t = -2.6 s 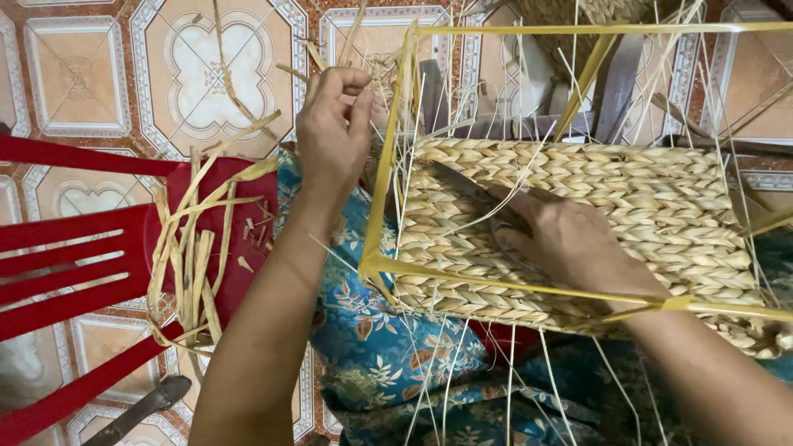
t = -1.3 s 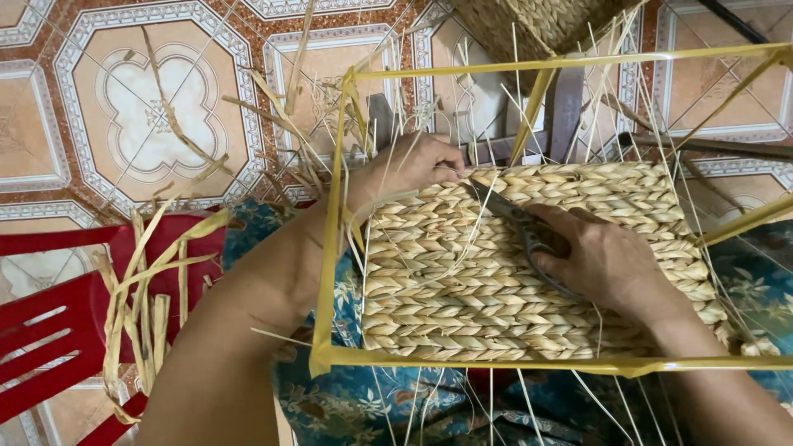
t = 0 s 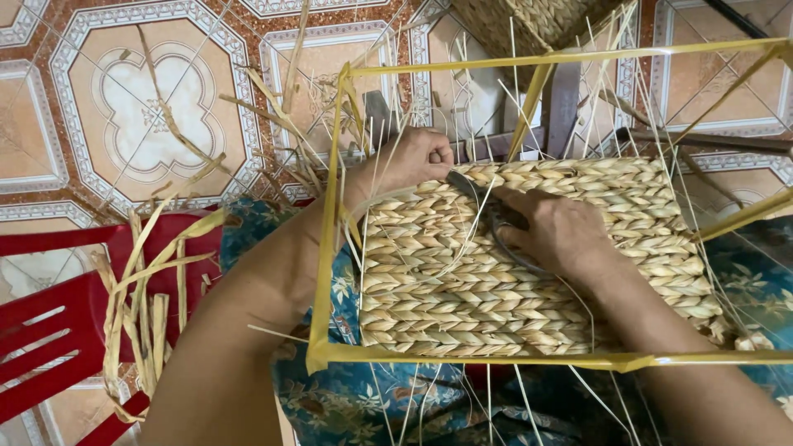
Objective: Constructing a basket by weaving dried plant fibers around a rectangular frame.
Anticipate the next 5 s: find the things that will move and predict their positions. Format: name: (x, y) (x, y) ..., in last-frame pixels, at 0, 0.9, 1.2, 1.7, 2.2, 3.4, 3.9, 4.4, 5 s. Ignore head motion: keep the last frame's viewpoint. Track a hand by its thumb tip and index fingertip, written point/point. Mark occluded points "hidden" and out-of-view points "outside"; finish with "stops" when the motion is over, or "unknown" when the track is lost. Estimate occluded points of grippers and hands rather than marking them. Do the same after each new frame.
yellow rectangular basket frame with woven base: (527, 233) (524, 235) (524, 237) (520, 228) (520, 228) (528, 215) (525, 214) (521, 208) (515, 210)
dark metal scissors: (493, 213) (518, 247) (496, 240) (545, 241) (522, 246) (493, 267) (488, 265) (491, 261) (547, 204)
left hand: (446, 169)/(443, 167) (443, 200)/(437, 195) (441, 201)/(441, 195) (412, 155)/(420, 151) (318, 139)/(333, 143) (408, 241)/(405, 237) (410, 244)/(407, 240) (410, 244)/(407, 238) (453, 171)/(455, 160)
right hand: (500, 234)/(529, 216) (526, 284)/(520, 221) (511, 272)/(508, 220) (561, 278)/(559, 219) (541, 295)/(542, 234) (524, 300)/(504, 253) (527, 295)/(517, 259) (517, 293)/(512, 255) (568, 242)/(561, 191)

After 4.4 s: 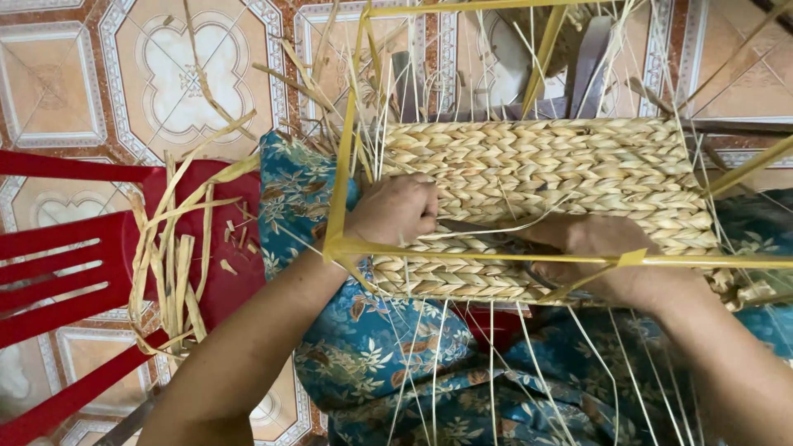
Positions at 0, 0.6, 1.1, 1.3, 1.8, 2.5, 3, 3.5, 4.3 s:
dark metal scissors: (508, 238) (565, 183) (561, 181) (558, 180) (544, 179) (622, 242) (629, 249) (611, 233) (612, 229)
left hand: (429, 220)/(426, 214) (473, 151)/(476, 141) (486, 142)/(478, 144) (485, 143)/(477, 148) (483, 140)/(476, 147) (521, 178)/(526, 172) (548, 166)/(540, 169) (539, 181)/(538, 180) (531, 176)/(540, 180)
right hand: (533, 268)/(528, 234) (584, 219)/(578, 171) (570, 214)/(565, 165) (571, 218)/(569, 170) (560, 215)/(599, 204) (637, 283)/(642, 230) (645, 293)/(644, 237) (635, 276)/(628, 222) (666, 254)/(632, 216)

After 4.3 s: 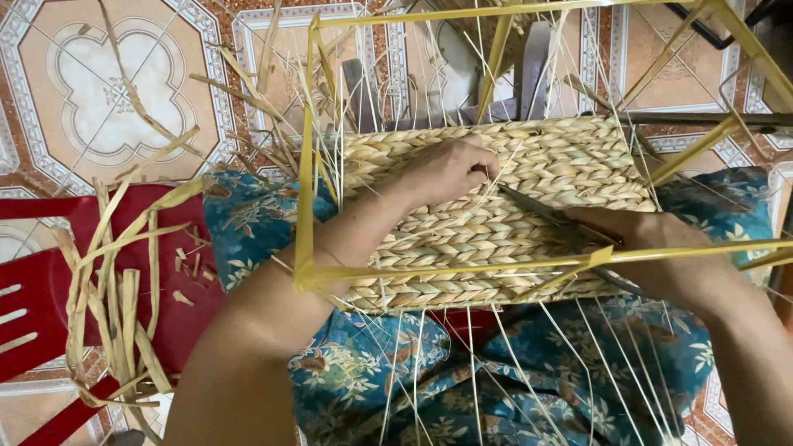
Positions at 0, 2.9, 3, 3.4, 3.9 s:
yellow rectangular basket frame with woven base: (496, 190) (532, 186) stops
dark metal scissors: (564, 223) outside outside (772, 266) outside
right hand: (613, 243)/(581, 210) outside outside (729, 299)/outside outside

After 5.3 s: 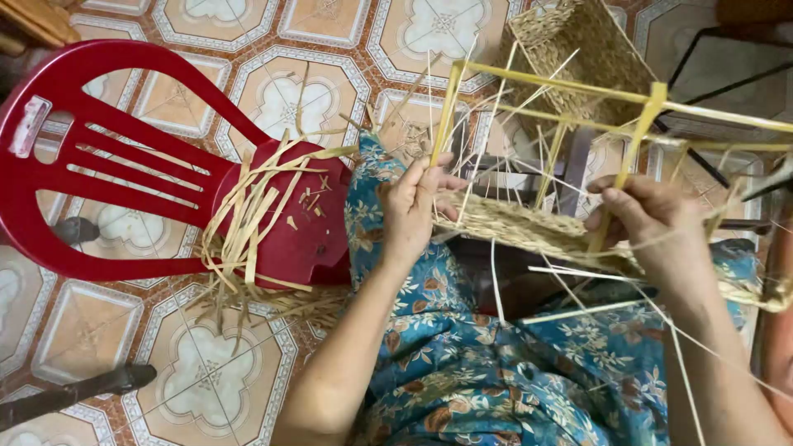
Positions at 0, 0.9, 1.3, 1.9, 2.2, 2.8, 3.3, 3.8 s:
yellow rectangular basket frame with woven base: (613, 186) (574, 201) (570, 197) (571, 195) (569, 199) (582, 199) (578, 194) (588, 194)
short flat dried fiber strip: (283, 282) (283, 282) (295, 291) (302, 248) (333, 204) (327, 185) (303, 180) (319, 209)
left hand: (434, 169)/(448, 156) (332, 267)/(336, 253) (294, 279)/(290, 293) (230, 231)/(245, 225) (297, 223)/(306, 225) (315, 182)/(316, 178) (301, 160)/(311, 156) (293, 208)/(296, 198)
right hand: (607, 193)/(591, 195) (594, 199)/(580, 198) (615, 201)/(601, 204) (631, 206)/(619, 213) (622, 208)/(609, 208) (613, 209)/(597, 205) (627, 203)/(616, 192) (678, 230)/(668, 221)

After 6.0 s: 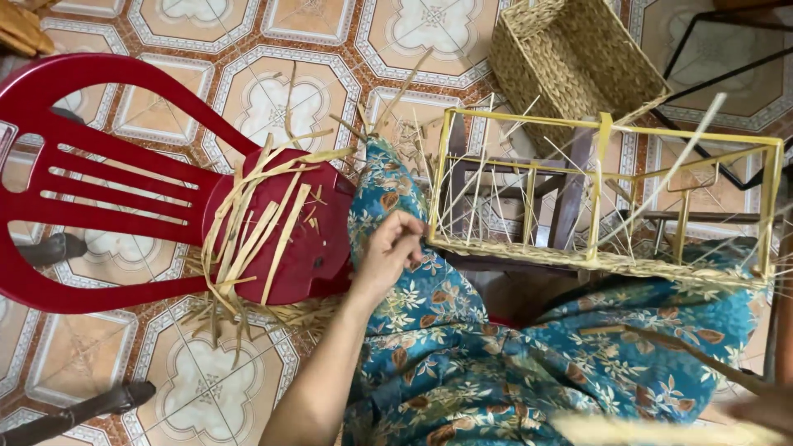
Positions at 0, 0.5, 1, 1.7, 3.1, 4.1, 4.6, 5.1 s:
long dried fiber strand with brown tip: hidden (492, 273) (479, 264) (479, 261) (446, 246) (479, 259) (472, 268) (445, 245)
left hand: (415, 235)/(417, 230) (429, 228)/(437, 218) (430, 228)/(431, 219) (437, 213)/(448, 212) (402, 221)/(408, 223) (463, 265)/(465, 241) (429, 253)/(436, 239) (415, 240)/(413, 232)

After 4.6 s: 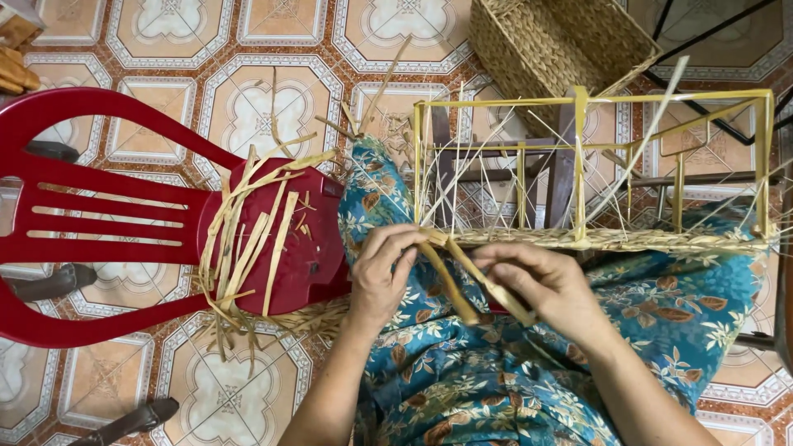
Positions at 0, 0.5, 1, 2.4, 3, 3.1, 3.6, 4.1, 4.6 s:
long dried fiber strand with brown tip: (461, 258) (433, 237) (432, 246) (441, 264) (440, 232) (442, 235) (447, 240) (460, 238) (461, 239)
left hand: (417, 247)/(421, 233) (402, 235)/(401, 227) (407, 232)/(403, 230) (422, 246)/(422, 240) (423, 224)/(423, 218) (426, 223)/(424, 220) (436, 225)/(434, 219) (453, 240)/(452, 214) (449, 232)/(441, 227)
right hand: (500, 270)/(483, 251) (484, 277)/(489, 274) (487, 301)/(486, 306) (430, 226)/(435, 224) (459, 258)/(454, 243) (473, 262)/(466, 239) (472, 240)/(468, 208) (489, 224)/(487, 213) (498, 238)/(491, 222)

